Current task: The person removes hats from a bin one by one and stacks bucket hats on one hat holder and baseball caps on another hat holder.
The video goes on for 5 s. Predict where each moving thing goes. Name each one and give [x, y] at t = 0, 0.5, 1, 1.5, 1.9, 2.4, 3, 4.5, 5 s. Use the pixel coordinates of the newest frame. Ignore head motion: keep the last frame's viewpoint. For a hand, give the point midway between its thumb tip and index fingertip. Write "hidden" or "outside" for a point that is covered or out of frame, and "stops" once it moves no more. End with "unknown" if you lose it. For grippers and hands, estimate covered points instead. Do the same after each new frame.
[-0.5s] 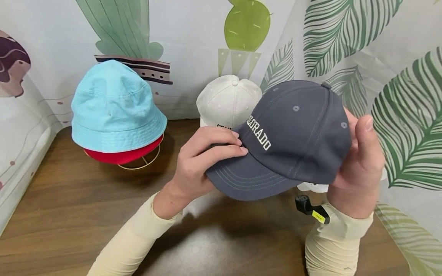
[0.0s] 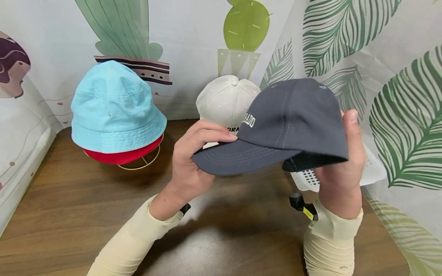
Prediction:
dark gray Colorado baseball cap: [283, 128] [272, 117] [262, 118] [263, 114] [262, 113] [260, 110] [261, 110] [257, 111] [253, 112]
left hand: [227, 144] [221, 134] [216, 131] [212, 128] [209, 126] [204, 122] [205, 122] [217, 138] [215, 148]
right hand: [327, 107] [323, 118] [267, 119] [278, 121] [291, 120] [306, 118] [322, 112] [307, 126] [308, 121]

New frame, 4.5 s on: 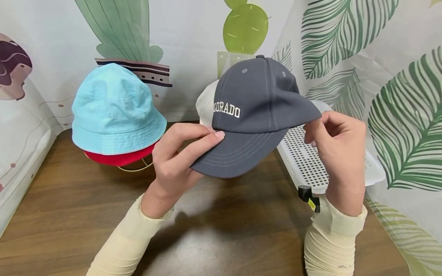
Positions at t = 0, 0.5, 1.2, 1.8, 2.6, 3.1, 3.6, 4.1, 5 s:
dark gray Colorado baseball cap: [256, 113] [252, 114] [260, 123] [272, 126] [273, 141] [267, 149] [250, 146] [242, 138] [237, 90]
left hand: [216, 139] [214, 150] [244, 169] [250, 177] [196, 125] [206, 133] [196, 125] [185, 112] [200, 55]
right hand: [306, 128] [306, 123] [298, 112] [308, 109] [320, 106] [307, 109] [292, 113] [288, 108] [277, 69]

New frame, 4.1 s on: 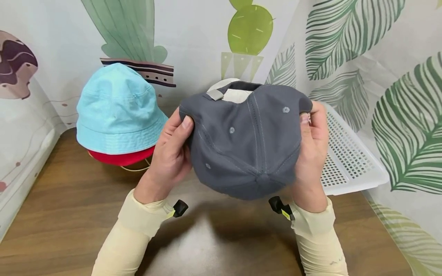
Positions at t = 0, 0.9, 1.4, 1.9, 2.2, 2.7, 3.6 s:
dark gray Colorado baseball cap: [247, 140] [242, 91] [236, 100] [235, 106] [235, 109] [234, 114] [234, 116]
left hand: [191, 113] [204, 56] [203, 67] [203, 85] [203, 93] [204, 101] [204, 103]
right hand: [293, 110] [281, 71] [265, 80] [262, 93] [261, 99] [257, 107] [256, 105]

